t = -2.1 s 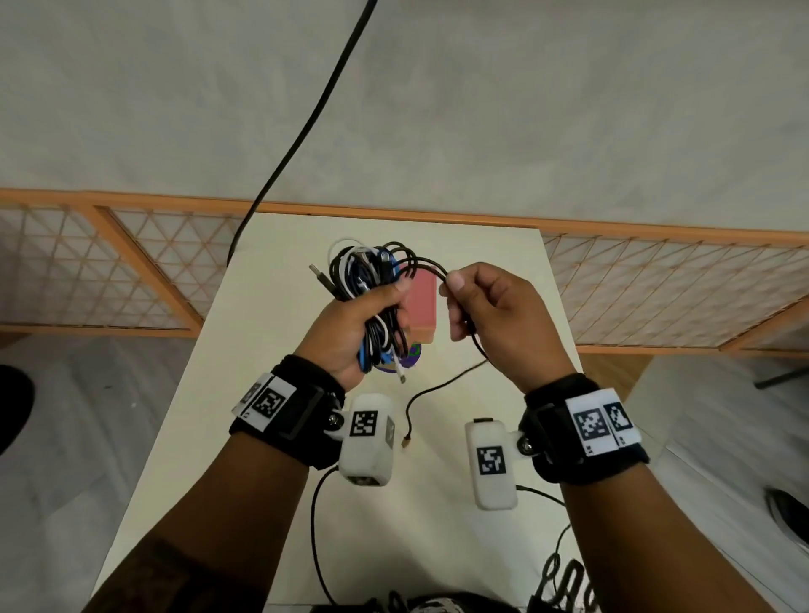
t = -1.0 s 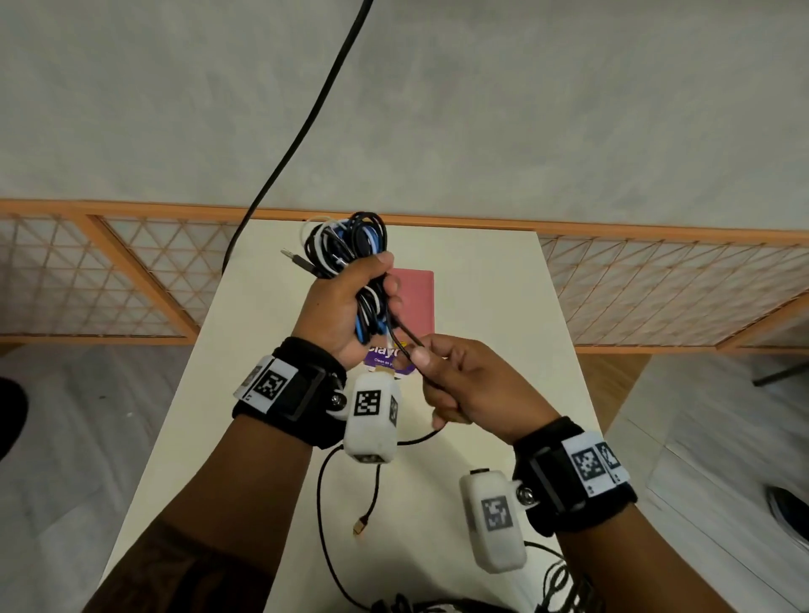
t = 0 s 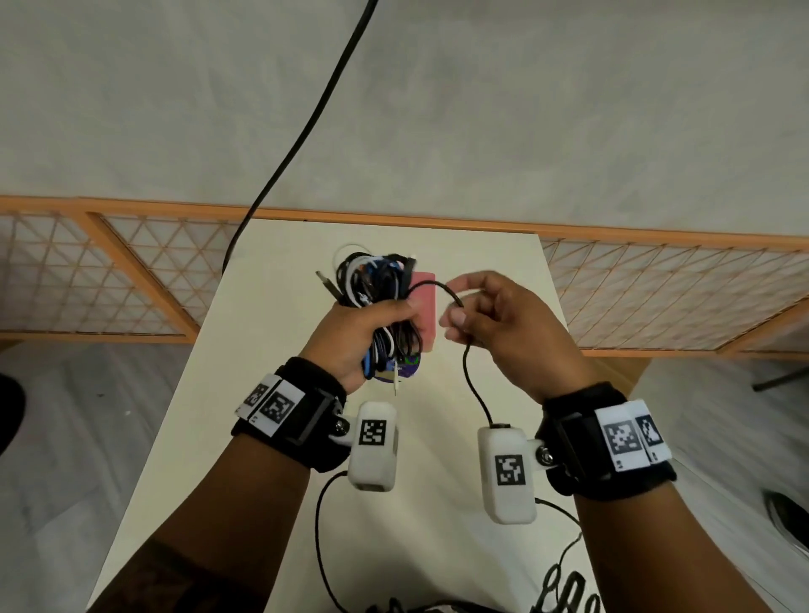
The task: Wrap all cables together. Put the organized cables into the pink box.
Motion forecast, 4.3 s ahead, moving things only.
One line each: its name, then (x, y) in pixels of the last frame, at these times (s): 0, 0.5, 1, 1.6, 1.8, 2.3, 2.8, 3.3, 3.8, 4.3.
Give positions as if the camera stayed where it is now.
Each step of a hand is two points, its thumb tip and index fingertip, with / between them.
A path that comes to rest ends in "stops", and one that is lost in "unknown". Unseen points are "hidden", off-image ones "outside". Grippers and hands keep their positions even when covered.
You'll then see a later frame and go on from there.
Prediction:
bundle of black, white and blue cables: (382, 310) (395, 319) (373, 284) (402, 340) (400, 341) (380, 300) (372, 307) stops
pink drawer with yellow handle: hidden hidden hidden hidden hidden (411, 343) (411, 343) (408, 343) (407, 366) (406, 369)
left hand: (419, 303)/(425, 299) (433, 320)/(439, 299) (407, 276)/(408, 287) (443, 353)/(443, 334) (436, 355)/(436, 337) (407, 305)/(401, 309) (398, 313)/(389, 318) (390, 317)/(390, 323) stops
right hand: (456, 312)/(445, 296) (433, 299)/(442, 292) (405, 370)/(404, 377) (427, 326)/(440, 328) (441, 322)/(445, 329) (456, 342)/(445, 344) (405, 358)/(398, 363) (405, 352)/(400, 353) (403, 401)/(399, 406) (428, 379)/(447, 381)

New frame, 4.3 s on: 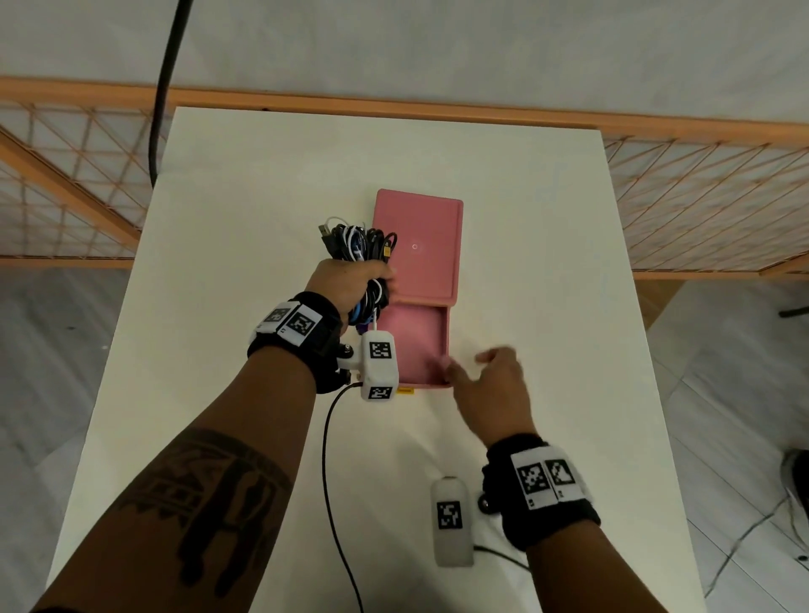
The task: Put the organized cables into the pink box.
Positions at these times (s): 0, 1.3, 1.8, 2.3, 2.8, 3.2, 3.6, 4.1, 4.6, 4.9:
bundle of black, white and blue cables: (363, 264) (416, 340) (420, 348) (420, 356) (422, 346) (411, 356) (409, 349) (408, 340) (423, 344) (415, 344)
pink drawer with yellow handle: (415, 345) (422, 363) (417, 362) (418, 360) (418, 359) (413, 359) (410, 356) (414, 353) stops
left hand: (391, 275)/(389, 278) (451, 348)/(448, 323) (443, 356)/(440, 347) (430, 358)/(443, 358) (436, 346)/(405, 317) (435, 389)/(387, 311) (406, 347)/(373, 303) (420, 340)/(397, 295) (396, 324)/(386, 295) (404, 328)/(392, 296)
right hand: (446, 362)/(472, 361) (428, 299)/(452, 264) (398, 318)/(454, 268) (406, 314)/(463, 266) (393, 319)/(460, 263) (392, 315)/(460, 265) (395, 301)/(462, 266) (422, 299)/(455, 258) (444, 336)/(441, 295) (421, 335)/(434, 294)

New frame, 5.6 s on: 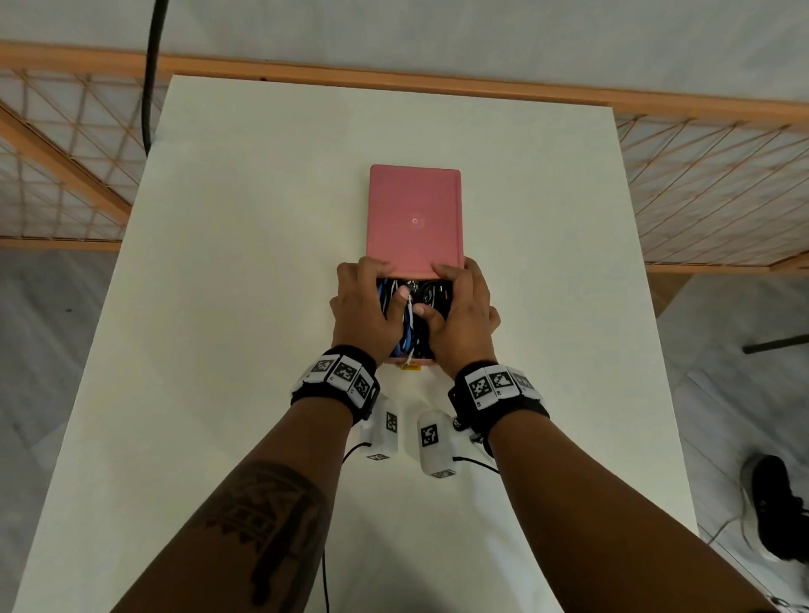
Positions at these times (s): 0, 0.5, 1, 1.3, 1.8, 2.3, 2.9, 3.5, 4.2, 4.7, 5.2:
left hand: (403, 292)/(388, 275) (389, 311)/(388, 278) (399, 325)/(391, 280) (393, 331)/(391, 292) (391, 329)/(397, 290) (420, 356)/(412, 293) (405, 341)/(409, 290) (413, 340)/(412, 295) (412, 322)/(413, 292) (409, 327)/(404, 294) (400, 334)/(395, 303)
right hand: (420, 308)/(439, 268) (429, 308)/(440, 270) (418, 329)/(432, 280) (434, 301)/(431, 272) (430, 298)/(433, 283) (443, 286)/(434, 282) (441, 284)/(431, 282) (443, 306)/(437, 282) (459, 314)/(449, 296) (440, 305)/(431, 301) (443, 304)/(432, 288)

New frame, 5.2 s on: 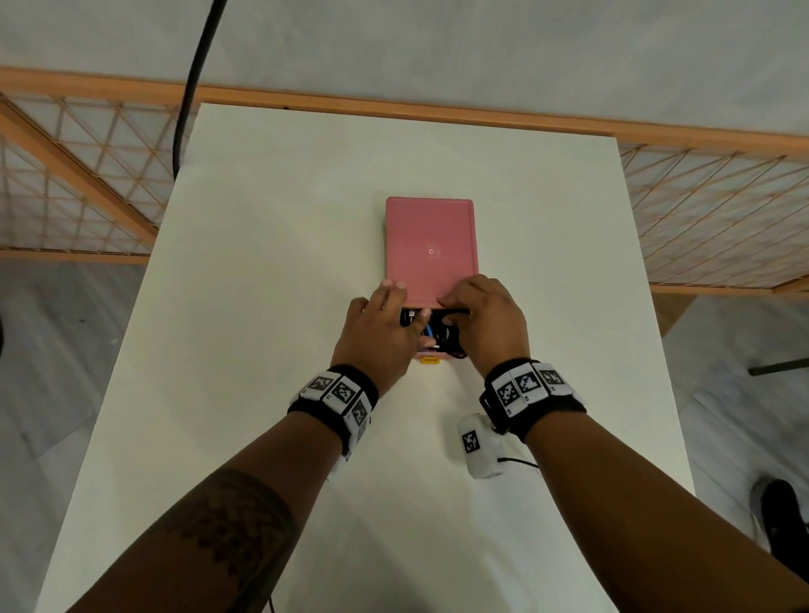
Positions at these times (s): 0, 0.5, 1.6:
bundle of black, white and blue cables: (432, 330) (437, 327) (447, 316)
pink drawer with yellow handle: (431, 336) (431, 332) (433, 320)
left hand: (413, 352)/(409, 322) (417, 344)/(411, 326) (413, 319)/(405, 314)
right hand: (456, 323)/(446, 309) (467, 351)/(448, 306) (452, 327)/(447, 305)

